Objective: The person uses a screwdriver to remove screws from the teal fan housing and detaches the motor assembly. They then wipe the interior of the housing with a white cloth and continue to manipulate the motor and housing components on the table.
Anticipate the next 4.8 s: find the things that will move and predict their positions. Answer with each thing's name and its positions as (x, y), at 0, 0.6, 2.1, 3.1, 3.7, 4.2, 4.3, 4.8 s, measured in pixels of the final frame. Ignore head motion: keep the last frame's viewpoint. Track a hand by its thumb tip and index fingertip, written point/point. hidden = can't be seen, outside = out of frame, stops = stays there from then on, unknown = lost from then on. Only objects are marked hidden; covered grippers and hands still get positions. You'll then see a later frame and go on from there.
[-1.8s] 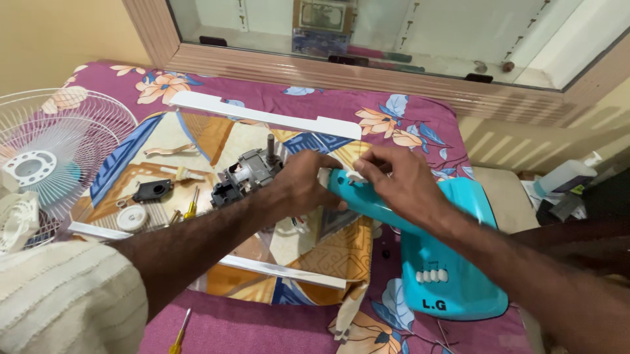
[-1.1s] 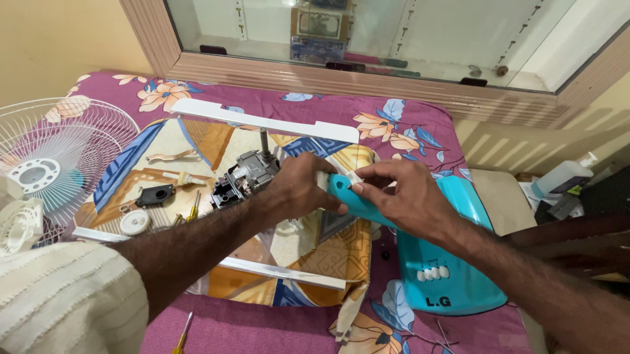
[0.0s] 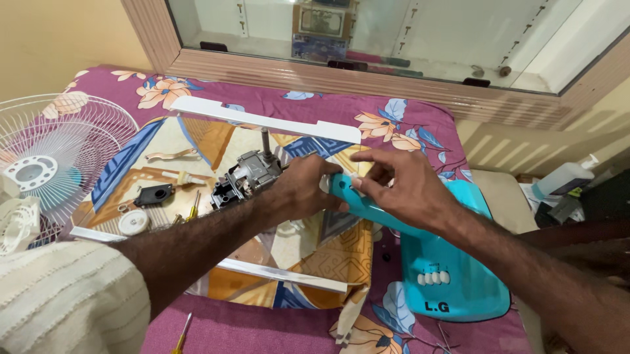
right hand: (355, 181)/(356, 164) (348, 191)/(347, 177) (355, 163)/(362, 183) (390, 199)/(370, 159) (370, 188)/(353, 154) (377, 207)/(338, 175) (377, 203)/(341, 186) (354, 188)/(364, 181)

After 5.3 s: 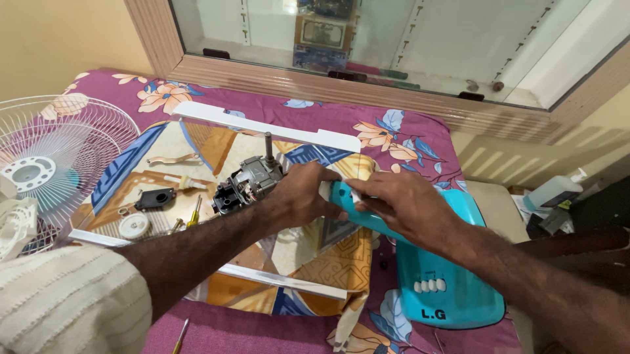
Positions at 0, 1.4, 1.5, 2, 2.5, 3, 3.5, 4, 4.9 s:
left hand: (343, 220)/(340, 195) (343, 219)/(339, 194) (344, 218)/(337, 193) (343, 217)/(339, 185) (332, 220)/(338, 186) (330, 216)/(338, 182) (332, 222)/(334, 183) (336, 224)/(333, 189) (336, 225)/(334, 184)
right hand: (359, 211)/(346, 187) (349, 202)/(359, 190) (348, 196)/(371, 197) (360, 180)/(357, 200) (346, 194)/(367, 202) (357, 175)/(356, 165) (364, 209)/(349, 201) (350, 190)/(361, 201) (354, 207)/(351, 189)

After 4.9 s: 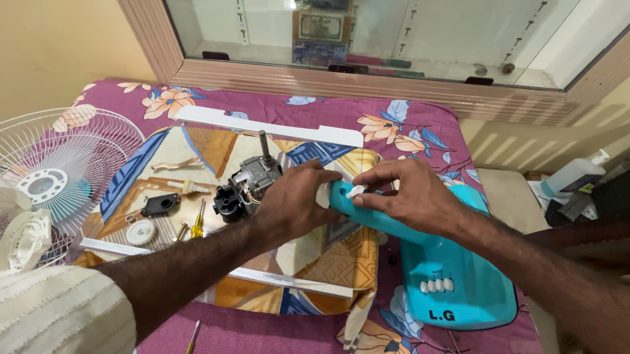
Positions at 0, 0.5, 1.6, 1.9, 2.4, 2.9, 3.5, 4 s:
right hand: (358, 202)/(355, 184) (369, 197)/(352, 184) (358, 204)/(355, 179) (350, 195)/(374, 195) (358, 180)/(364, 200) (354, 177)/(386, 201) (355, 196)/(371, 203) (357, 198)/(372, 205)

